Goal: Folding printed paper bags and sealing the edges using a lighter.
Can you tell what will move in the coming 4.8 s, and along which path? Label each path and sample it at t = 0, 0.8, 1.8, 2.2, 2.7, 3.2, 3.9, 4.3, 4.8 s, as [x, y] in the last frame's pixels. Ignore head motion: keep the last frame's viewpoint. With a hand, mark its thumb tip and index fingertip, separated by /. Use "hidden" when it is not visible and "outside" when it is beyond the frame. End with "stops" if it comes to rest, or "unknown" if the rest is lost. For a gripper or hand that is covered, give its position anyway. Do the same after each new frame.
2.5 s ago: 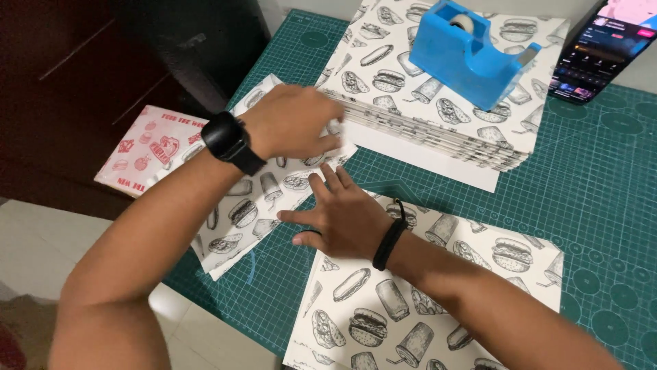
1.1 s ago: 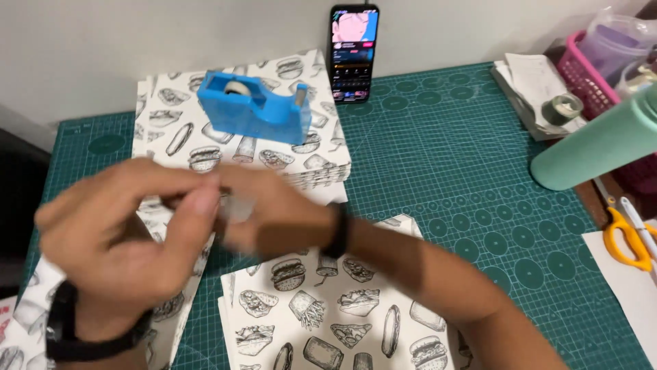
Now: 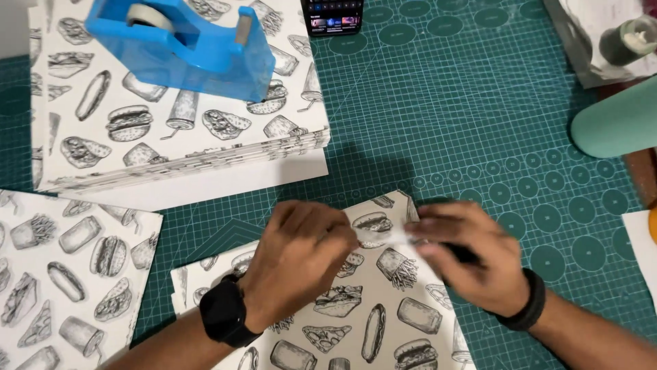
left hand: [352, 242]/[350, 237] [336, 237]/[347, 243] [327, 237]/[353, 243] [334, 244]/[353, 243] [333, 243]/[354, 246] [327, 239]/[352, 246] [338, 239]/[350, 240] stops
right hand: [417, 246]/[420, 230] [408, 243]/[411, 216] [421, 235]/[431, 208] [419, 237]/[428, 222] [423, 233]/[432, 214] [419, 227]/[429, 201] [417, 239]/[427, 218] [410, 238]/[418, 215] [409, 240]/[419, 215]

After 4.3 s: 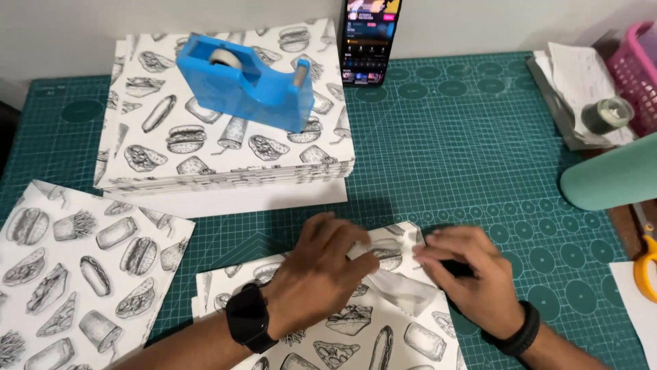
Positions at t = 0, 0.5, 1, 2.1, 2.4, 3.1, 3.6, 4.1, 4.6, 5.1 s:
stack of food-print paper bags: [349, 327] [347, 326] [348, 327] [353, 329] [359, 328] [371, 326] [369, 326] [362, 328] [357, 328] [354, 328]
left hand: [354, 256]/[367, 264] [354, 261]/[371, 259] [358, 259]/[372, 259] [364, 263]/[367, 268] [359, 270]/[371, 272] [349, 266]/[368, 269] [354, 268]/[368, 268] stops
right hand: [422, 264]/[430, 242] [421, 265]/[432, 242] [428, 264]/[433, 248] [418, 258]/[428, 237] [432, 259]/[434, 241] [426, 260]/[429, 247] [430, 259]/[432, 247] [429, 252]/[440, 229] [414, 258]/[435, 221] [415, 260]/[433, 231]

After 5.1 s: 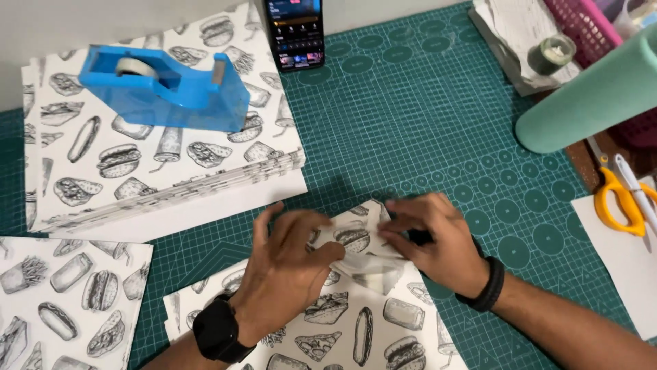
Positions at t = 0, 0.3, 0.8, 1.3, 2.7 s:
left hand: [324, 259]/[335, 256] [314, 249]/[332, 250] [319, 249]/[330, 253] stops
right hand: [382, 239]/[392, 207] [381, 231]/[391, 200] [385, 236]/[390, 207] [393, 236]/[395, 222] [390, 231]/[393, 203]

